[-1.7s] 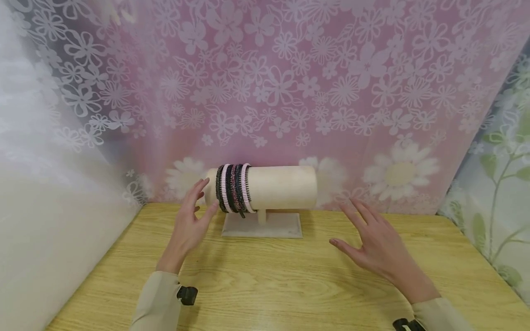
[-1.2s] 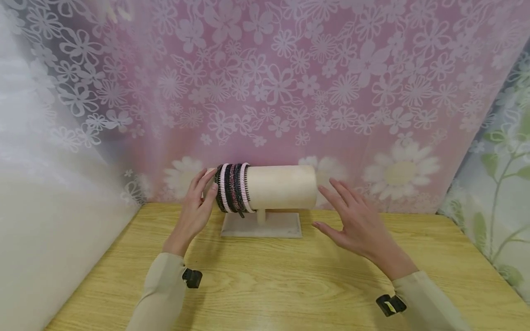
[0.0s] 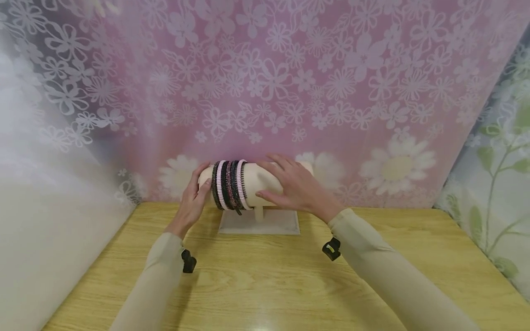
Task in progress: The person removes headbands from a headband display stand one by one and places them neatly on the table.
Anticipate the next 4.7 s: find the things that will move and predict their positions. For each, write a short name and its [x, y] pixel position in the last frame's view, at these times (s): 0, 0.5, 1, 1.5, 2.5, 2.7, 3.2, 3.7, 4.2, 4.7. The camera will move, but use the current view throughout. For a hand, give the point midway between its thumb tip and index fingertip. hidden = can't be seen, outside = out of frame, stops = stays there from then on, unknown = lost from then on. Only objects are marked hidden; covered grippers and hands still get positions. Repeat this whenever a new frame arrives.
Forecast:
pink toothed headband: [240, 184] [240, 184] [240, 184] [241, 185] [243, 184] [244, 184] [247, 184] [251, 184] [255, 184] [258, 184]
right hand: [263, 177] [250, 174] [245, 176] [246, 177] [246, 178] [247, 178] [250, 179] [253, 178] [258, 178] [260, 177]

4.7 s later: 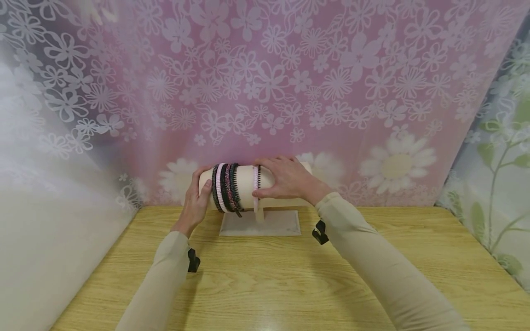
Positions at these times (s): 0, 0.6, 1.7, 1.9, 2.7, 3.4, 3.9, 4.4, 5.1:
pink toothed headband: [257, 186] [261, 185] [271, 184] [273, 185] [280, 185] [286, 184] [291, 184] [294, 184] [301, 183]
right hand: [259, 178] [263, 177] [273, 176] [275, 176] [282, 176] [289, 177] [292, 177] [296, 177] [302, 177]

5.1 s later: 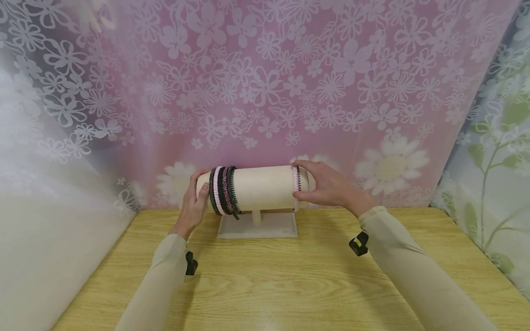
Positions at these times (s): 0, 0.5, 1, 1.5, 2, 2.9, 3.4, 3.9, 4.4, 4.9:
pink toothed headband: [296, 185] [299, 185] [302, 184] [302, 184] [301, 182] [304, 181] [308, 182] [320, 183] [330, 190] [343, 199]
right hand: [298, 179] [300, 179] [302, 178] [303, 178] [305, 182] [312, 188] [316, 189] [329, 192] [341, 201] [353, 209]

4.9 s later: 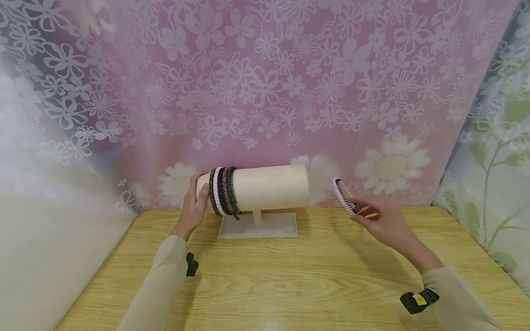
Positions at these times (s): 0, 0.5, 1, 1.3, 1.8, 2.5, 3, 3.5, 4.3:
pink toothed headband: [344, 199] [354, 205] [363, 212] [365, 216] [373, 221] [391, 228] [401, 230] [412, 232] [419, 233]
right hand: [353, 209] [365, 215] [374, 223] [379, 226] [390, 232] [405, 241] [417, 243] [427, 243] [437, 244]

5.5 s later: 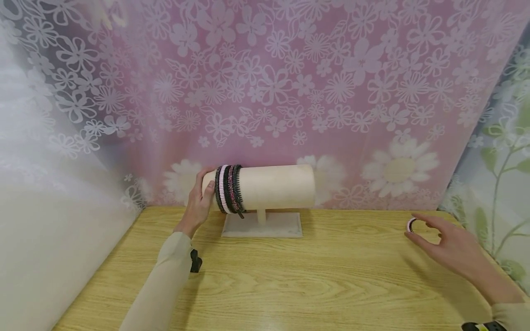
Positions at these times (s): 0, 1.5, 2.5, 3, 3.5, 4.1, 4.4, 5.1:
right hand: [413, 223] [357, 195] [323, 183] [310, 182] [293, 177] [275, 171] [263, 168] [246, 167]

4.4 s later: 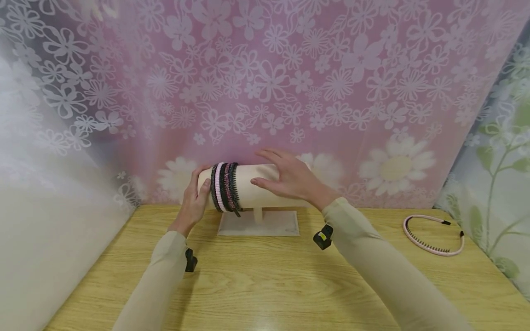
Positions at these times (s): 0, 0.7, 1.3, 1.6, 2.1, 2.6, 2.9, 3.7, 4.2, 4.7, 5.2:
dark green toothed headband: [233, 186] [233, 186] [233, 185] [235, 185] [242, 185] [242, 185] [243, 185] [252, 185] [258, 185] [265, 184] [273, 184]
right hand: [260, 167] [242, 165] [237, 171] [238, 172] [243, 176] [245, 179] [247, 179] [255, 175] [261, 175] [268, 174] [274, 174]

